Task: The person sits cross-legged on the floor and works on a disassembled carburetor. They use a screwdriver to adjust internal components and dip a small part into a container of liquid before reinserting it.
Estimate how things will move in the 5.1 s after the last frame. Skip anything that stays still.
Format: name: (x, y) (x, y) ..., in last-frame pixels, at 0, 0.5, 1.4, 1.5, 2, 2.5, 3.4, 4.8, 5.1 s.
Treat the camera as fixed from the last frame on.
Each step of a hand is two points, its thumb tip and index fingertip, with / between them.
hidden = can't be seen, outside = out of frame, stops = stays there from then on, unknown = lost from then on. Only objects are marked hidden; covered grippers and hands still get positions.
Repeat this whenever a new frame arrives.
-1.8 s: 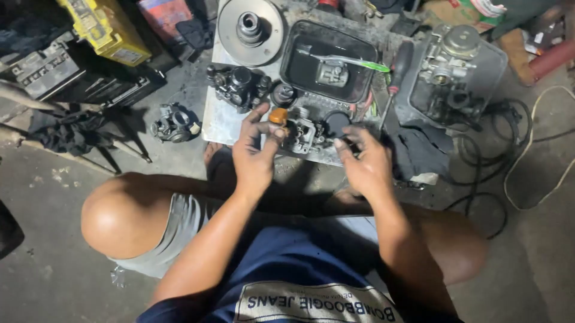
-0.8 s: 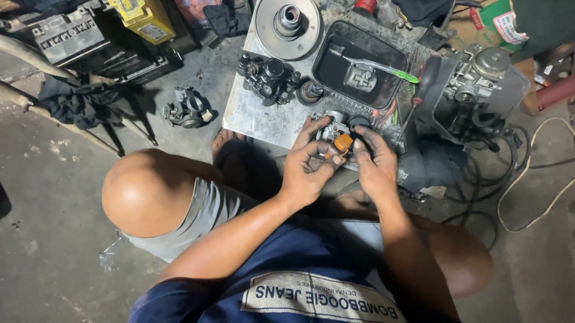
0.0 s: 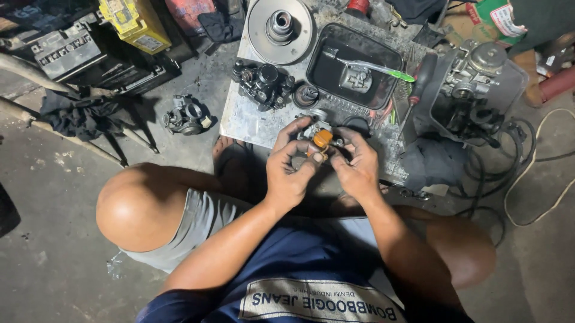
orange carburetor float: (321, 141) (315, 133) (315, 130) (315, 130) (315, 130) (313, 130) (313, 130) (302, 120) (290, 111)
round black cap: (357, 127) (359, 132) (358, 132) (362, 129) (373, 130) (353, 141) (357, 132) (363, 136) (364, 135)
left hand: (322, 157)/(318, 155) (317, 147)/(311, 144) (314, 146)/(311, 145) (315, 146)/(310, 144) (316, 146)/(312, 144) (313, 146)/(311, 143) (314, 146)/(310, 142) (302, 136)/(300, 135) (289, 129)/(287, 128)
right hand: (331, 152)/(334, 128) (355, 144)/(359, 128) (352, 149)/(369, 123) (358, 147)/(374, 122) (367, 147)/(379, 127) (349, 159)/(367, 132) (356, 149)/(368, 131) (360, 140)/(366, 130) (357, 142)/(364, 130)

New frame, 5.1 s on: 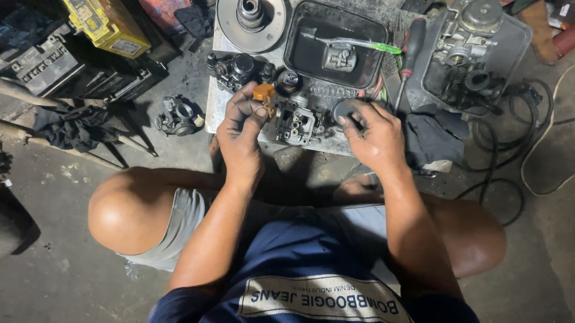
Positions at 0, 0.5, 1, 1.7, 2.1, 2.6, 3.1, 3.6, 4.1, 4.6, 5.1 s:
orange carburetor float: (263, 95) (282, 104) (298, 120) (301, 120) (301, 123) (301, 121) (299, 121) stops
open silver carburetor body: (296, 122) (296, 122) (301, 125) (308, 125) (303, 126) (300, 124) (298, 123) stops
left hand: (264, 113)/(263, 113) (280, 121)/(277, 120) (294, 135)/(287, 131) (292, 135)/(290, 123) (292, 136)/(291, 123) (290, 130)/(287, 118) (285, 124)/(284, 107) (286, 139)/(283, 106) (288, 141)/(283, 107) stops
right hand: (343, 119)/(348, 106) (334, 121)/(336, 107) (331, 124)/(332, 112) (320, 130)/(321, 106) (302, 130)/(302, 110) (304, 129)/(305, 114) stops

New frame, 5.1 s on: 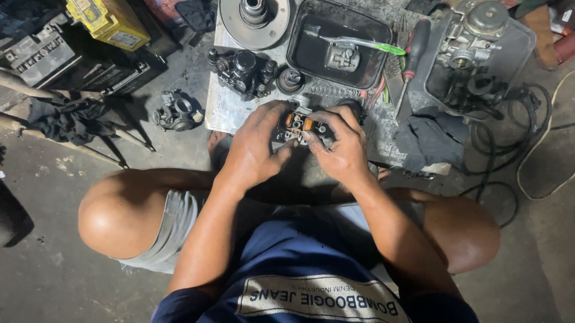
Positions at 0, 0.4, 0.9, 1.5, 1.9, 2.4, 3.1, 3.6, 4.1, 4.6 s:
orange carburetor float: (299, 123) (300, 123) (304, 129) (291, 124) (274, 139) (281, 153) (327, 178) (327, 177) (301, 145) (304, 147)
open silver carburetor body: (299, 126) (300, 125) (306, 129) (294, 126) (277, 139) (282, 152) (327, 175) (327, 174) (302, 144) (305, 146)
round black cap: (351, 109) (351, 109) (351, 109) (351, 109) (351, 109) (345, 116) (342, 115) (348, 113) (382, 111) (350, 123)
left hand: (291, 146)/(286, 107) (294, 149)/(287, 108) (302, 162)/(295, 99) (295, 147)/(278, 94) (277, 159)/(260, 109) (279, 174)/(273, 125) (319, 190)/(336, 152) (314, 193)/(334, 152) (297, 164)/(298, 117) (301, 164)/(302, 119)
right hand: (304, 131)/(310, 115) (306, 132)/(310, 116) (363, 119)/(371, 102) (390, 127)/(399, 114) (380, 135)/(383, 119) (337, 136)/(341, 108) (339, 135)/(345, 102) (342, 136)/(352, 106) (374, 128)/(389, 101) (347, 146)/(357, 116)

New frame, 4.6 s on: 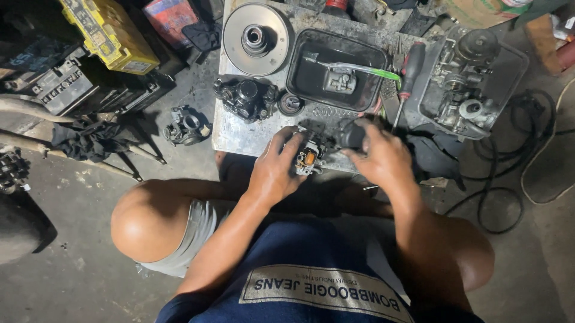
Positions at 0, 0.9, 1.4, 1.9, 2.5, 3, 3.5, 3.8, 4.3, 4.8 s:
black diaphragm slide with needle: (290, 103) (290, 103) (290, 103) (290, 103) (290, 103) (290, 103) (294, 106) (292, 105) (297, 93) (286, 102)
left hand: (304, 175)/(303, 134) (304, 126)/(284, 88) (287, 94)/(278, 62) (293, 80)/(285, 51) (278, 87)/(284, 64) (283, 124)/(280, 82) (291, 103)/(286, 108) (274, 114)/(279, 85) (259, 76)/(260, 73) (268, 112)/(267, 81)
right hand: (349, 156)/(359, 126) (377, 119)/(380, 110) (365, 112)/(371, 103) (369, 103)/(375, 95) (373, 100)/(377, 86) (387, 97)/(390, 87) (387, 100)/(392, 89) (389, 100)/(393, 90) (386, 107)/(391, 90) (380, 105)/(386, 94)

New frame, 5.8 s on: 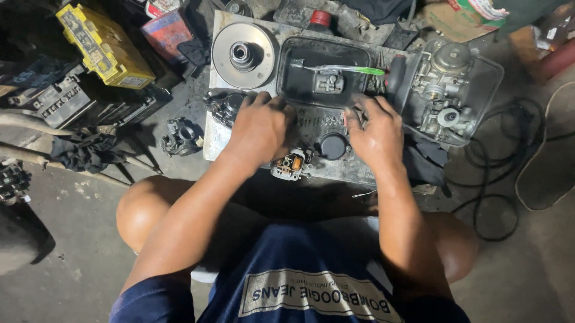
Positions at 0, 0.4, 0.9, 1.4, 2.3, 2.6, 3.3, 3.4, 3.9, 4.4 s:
left hand: (282, 144)/(287, 118) (330, 100)/(314, 103) (332, 101)/(316, 100) (311, 97)/(306, 94) (299, 92)/(293, 91) (300, 94)/(292, 91) (307, 90)/(297, 93) (304, 90)/(298, 92) (304, 94)/(296, 91) (297, 116)/(295, 103)
right hand: (349, 113)/(353, 100) (349, 123)/(355, 111) (340, 130)/(341, 114) (335, 135)/(339, 120) (329, 140)/(330, 120) (329, 142)/(330, 121) (327, 142)/(328, 121) (327, 141)/(327, 120) stops

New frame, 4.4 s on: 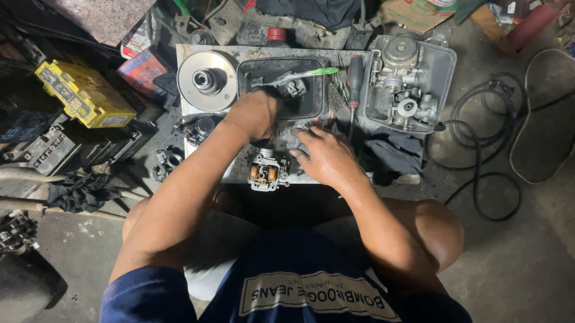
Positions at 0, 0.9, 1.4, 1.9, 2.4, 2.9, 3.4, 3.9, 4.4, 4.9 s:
orange carburetor float: (263, 173) (263, 173) (263, 173) (263, 173) (263, 173) (263, 173) (263, 173) (266, 184) stops
small metal float pin: hidden hidden hidden hidden (304, 112) (300, 120) (292, 155) (285, 187) (277, 184) (275, 183)
left hand: (271, 131)/(267, 119) (271, 128)/(267, 119) (265, 128)/(262, 118) (279, 112)/(282, 106) (301, 113)/(306, 107) (293, 126)/(293, 121) (243, 182)/(256, 143) (255, 195)/(251, 166) (256, 195)/(252, 169) (258, 193)/(256, 172)
right hand: (297, 154)/(294, 133) (297, 153)/(295, 133) (297, 154)/(295, 133) (299, 153)/(296, 132) (306, 127)/(308, 115) (305, 121)/(306, 119) (308, 136)/(309, 132) (288, 187)/(287, 184) (283, 184)/(280, 181) (281, 184)/(279, 181)

